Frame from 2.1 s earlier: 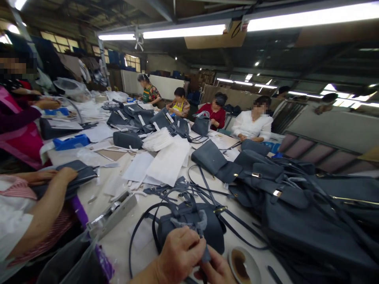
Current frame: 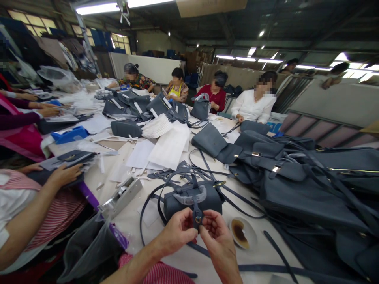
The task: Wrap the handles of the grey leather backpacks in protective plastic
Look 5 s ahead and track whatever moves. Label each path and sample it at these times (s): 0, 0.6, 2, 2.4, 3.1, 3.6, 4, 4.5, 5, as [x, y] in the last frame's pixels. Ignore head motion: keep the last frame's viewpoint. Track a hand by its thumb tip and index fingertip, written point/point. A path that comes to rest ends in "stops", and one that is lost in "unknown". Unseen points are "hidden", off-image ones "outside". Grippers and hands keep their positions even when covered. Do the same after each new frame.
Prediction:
small grey leather backpack: [193, 204] [193, 204] [193, 203] [194, 201] [194, 200] [195, 197] [195, 198] [203, 209] [200, 201]
left hand: [197, 234]/[197, 225] [194, 230]/[193, 225] [188, 222]/[189, 222] [192, 220]/[191, 228] [199, 214]/[198, 220] [196, 214]/[199, 207] [197, 202]/[198, 201] [202, 201]/[198, 206] [201, 210]/[198, 209]
right hand: [198, 224]/[202, 215] [196, 227]/[195, 225] [194, 233]/[196, 239] [195, 234]/[196, 240] [198, 245]/[202, 250] [206, 243]/[217, 249] [196, 248]/[207, 251] [193, 246]/[200, 250] [213, 250]/[210, 230]

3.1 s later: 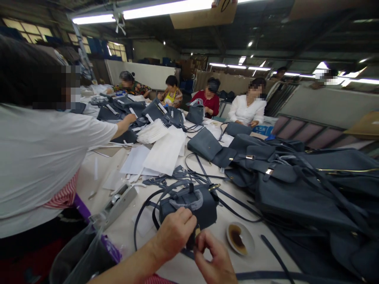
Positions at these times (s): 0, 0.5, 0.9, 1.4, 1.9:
small grey leather backpack: [189, 207] [191, 204] [190, 205] [198, 216] [195, 208]
left hand: [194, 222]/[194, 229] [191, 223]/[195, 215] [192, 210]/[193, 208] [196, 208]/[193, 213] [196, 217]/[194, 216]
right hand: [194, 256]/[199, 261] [202, 253]/[214, 260] [192, 260]/[204, 262] [189, 257]/[196, 261] [211, 260]/[207, 239]

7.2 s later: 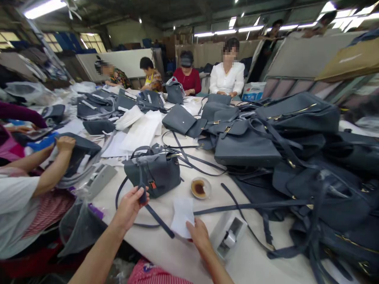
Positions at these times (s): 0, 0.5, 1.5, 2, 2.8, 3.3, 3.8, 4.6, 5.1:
thin stack of white wrapping sheets: hidden [167, 208] [172, 203] [163, 204] [157, 193] [161, 199] [162, 205] [161, 215] hidden
left hand: [147, 188]/[147, 189] [144, 185]/[148, 189] [147, 184]/[150, 188] [154, 199]/[156, 199] [165, 201]/[161, 203] [168, 204]/[163, 205] [169, 206]/[161, 207] [167, 208]/[161, 210] [153, 198]/[155, 202]

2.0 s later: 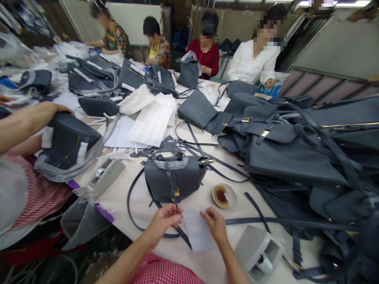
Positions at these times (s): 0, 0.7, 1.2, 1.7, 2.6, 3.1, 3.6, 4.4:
thin stack of white wrapping sheets: [200, 230] [207, 230] [212, 239] [208, 241] [207, 254] hidden hidden [195, 236]
translucent protective wrapping sheet: hidden hidden hidden hidden hidden [189, 234] [181, 219] [168, 196]
left hand: [182, 217]/[181, 212] [198, 220]/[192, 223] [202, 226]/[194, 225] [201, 226]/[190, 226] [199, 228]/[190, 229] [189, 223]/[187, 223] [176, 183]/[174, 187] [159, 200]/[158, 196]
right hand: [203, 210]/[207, 217] [220, 224]/[220, 229] [216, 236]/[211, 225] [222, 231]/[212, 230] [212, 233]/[206, 232] unknown

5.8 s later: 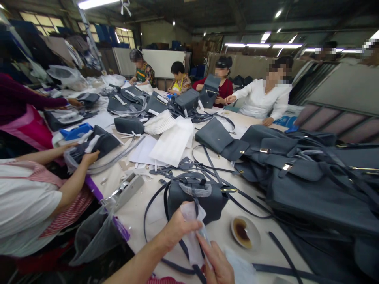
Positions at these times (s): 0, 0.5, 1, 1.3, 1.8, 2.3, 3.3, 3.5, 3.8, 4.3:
translucent protective wrapping sheet: [194, 230] [193, 235] [189, 235] [187, 232] [178, 221] [182, 219] [188, 226] [186, 226] [188, 226] [190, 213]
left hand: [202, 220]/[200, 210] [191, 202]/[193, 205] [195, 214]/[192, 219] [190, 217]/[190, 217] [177, 228]/[175, 228] [173, 237]/[180, 232] [191, 215]/[190, 213] [191, 212]/[187, 213] [191, 214]/[188, 218] [188, 212]/[194, 206]

